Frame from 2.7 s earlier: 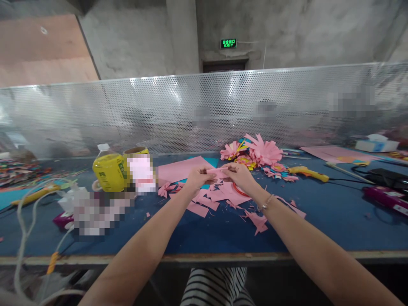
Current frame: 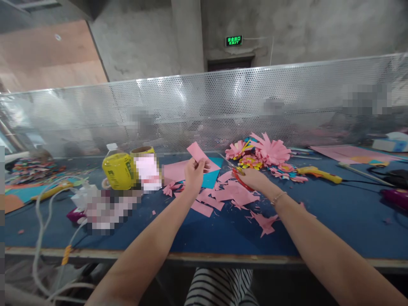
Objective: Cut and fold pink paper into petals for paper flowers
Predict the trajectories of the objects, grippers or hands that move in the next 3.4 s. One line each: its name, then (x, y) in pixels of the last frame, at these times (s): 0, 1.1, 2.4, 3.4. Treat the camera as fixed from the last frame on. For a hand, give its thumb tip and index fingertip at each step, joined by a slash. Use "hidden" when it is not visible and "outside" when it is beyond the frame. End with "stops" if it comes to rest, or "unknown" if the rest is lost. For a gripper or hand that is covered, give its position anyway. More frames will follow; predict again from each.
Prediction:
red and yellow handled scissors: (238, 175) (218, 179) (218, 179) hidden
right hand: (233, 174)/(238, 179) (217, 181)/(219, 185) (215, 178)/(217, 184) unknown

